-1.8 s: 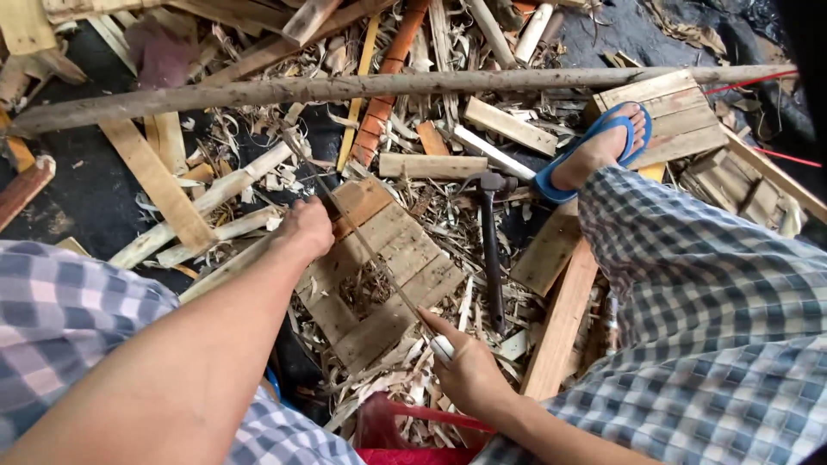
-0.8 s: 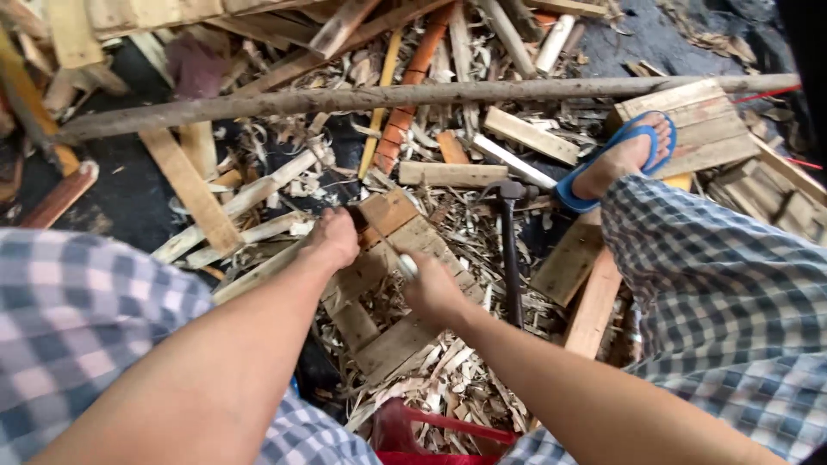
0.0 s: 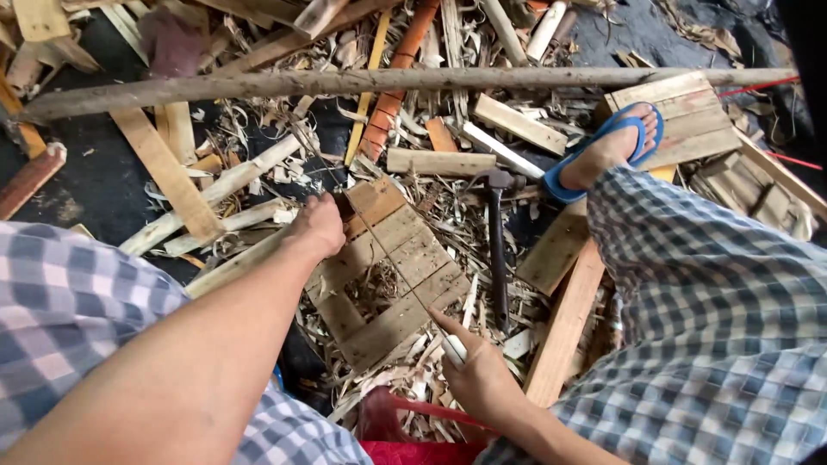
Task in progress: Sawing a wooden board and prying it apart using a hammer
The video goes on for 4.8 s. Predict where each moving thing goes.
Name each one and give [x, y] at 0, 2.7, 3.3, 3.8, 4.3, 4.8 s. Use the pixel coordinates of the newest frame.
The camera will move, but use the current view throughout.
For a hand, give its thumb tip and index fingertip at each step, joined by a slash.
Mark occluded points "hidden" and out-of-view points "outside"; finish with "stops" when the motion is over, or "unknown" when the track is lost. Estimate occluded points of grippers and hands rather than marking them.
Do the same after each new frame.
hand saw with white and black handle: [416, 297] [416, 289] [388, 250] [416, 289] [394, 249] [403, 264]
left hand: [321, 221]/[323, 207] [334, 230]/[325, 217] [335, 217]/[330, 220] [331, 233]/[322, 204] stops
right hand: [451, 357]/[427, 302] [451, 325]/[437, 293] [414, 298]/[399, 280] [445, 348]/[426, 292] [408, 295]/[398, 261] [419, 311]/[407, 288]

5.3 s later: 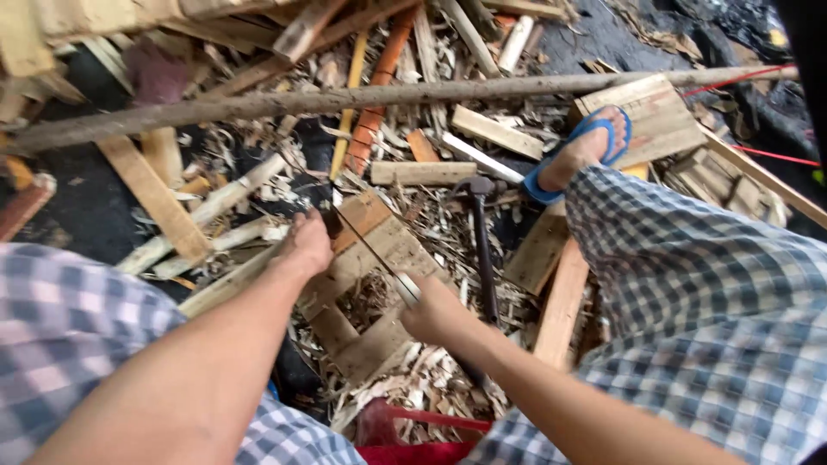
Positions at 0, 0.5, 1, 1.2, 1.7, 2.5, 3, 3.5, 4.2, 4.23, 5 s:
hand saw with white and black handle: [388, 267] [392, 275] [402, 289] [365, 246] [368, 247] [410, 307] [416, 308] [423, 307] [375, 253] [374, 252] [416, 303]
left hand: [323, 252]/[308, 220] [320, 250]/[309, 220] [324, 252]/[312, 219] [324, 249]/[316, 221] [319, 255]/[316, 229] [316, 244]/[314, 216] [326, 256]/[319, 230] [323, 250]/[319, 238] [321, 250]/[313, 230] [324, 248]/[306, 241] [316, 247]/[307, 211]
right hand: [406, 318]/[396, 297] [401, 316]/[400, 296] [406, 325]/[403, 300] [381, 292]/[373, 266] [396, 294]/[378, 279] [440, 358]/[422, 320] [433, 354]/[425, 331] [451, 361]/[431, 323] [401, 298]/[385, 280] [401, 298]/[388, 277] [446, 359]/[422, 302]

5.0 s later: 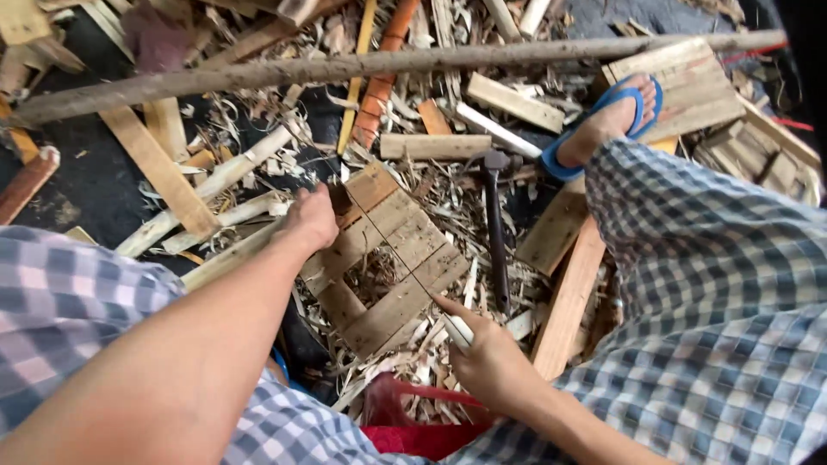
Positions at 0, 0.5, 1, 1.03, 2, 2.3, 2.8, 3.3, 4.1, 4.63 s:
hand saw with white and black handle: [425, 289] [431, 292] [427, 295] [427, 293] [430, 282] [434, 287] [410, 252] [427, 275] [435, 278] [434, 282]
left hand: [326, 230]/[317, 195] [333, 223]/[326, 204] [323, 216]/[324, 204] [321, 201]/[325, 208] [342, 224]/[322, 205] [323, 219]/[319, 204] [341, 226]/[331, 200] [336, 227]/[328, 202] [327, 226]/[321, 200] [334, 225]/[325, 207]
right hand: [454, 347]/[431, 289] [461, 350]/[435, 286] [456, 345]/[432, 293] [455, 342]/[435, 296] [457, 323]/[439, 292] [467, 344]/[443, 290] [432, 299]/[414, 258] [452, 324]/[429, 282] [462, 323]/[440, 284] [452, 327]/[435, 291]

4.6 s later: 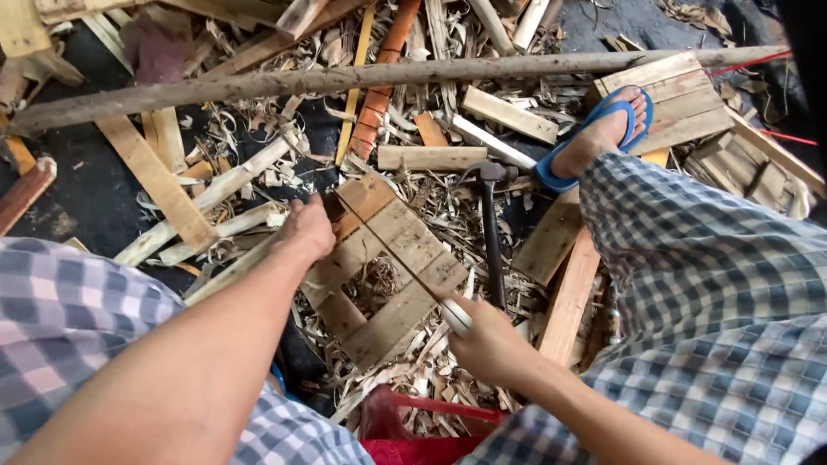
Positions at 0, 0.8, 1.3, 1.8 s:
hand saw with white and black handle: [425, 285] [382, 258] [378, 246] [380, 241]
left hand: [326, 229]/[316, 211] [317, 242]/[321, 209] [325, 234]/[322, 203] [340, 242]/[326, 211]
right hand: [443, 330]/[427, 295] [417, 304]/[395, 269] [406, 296]/[397, 268] [396, 293]/[387, 271]

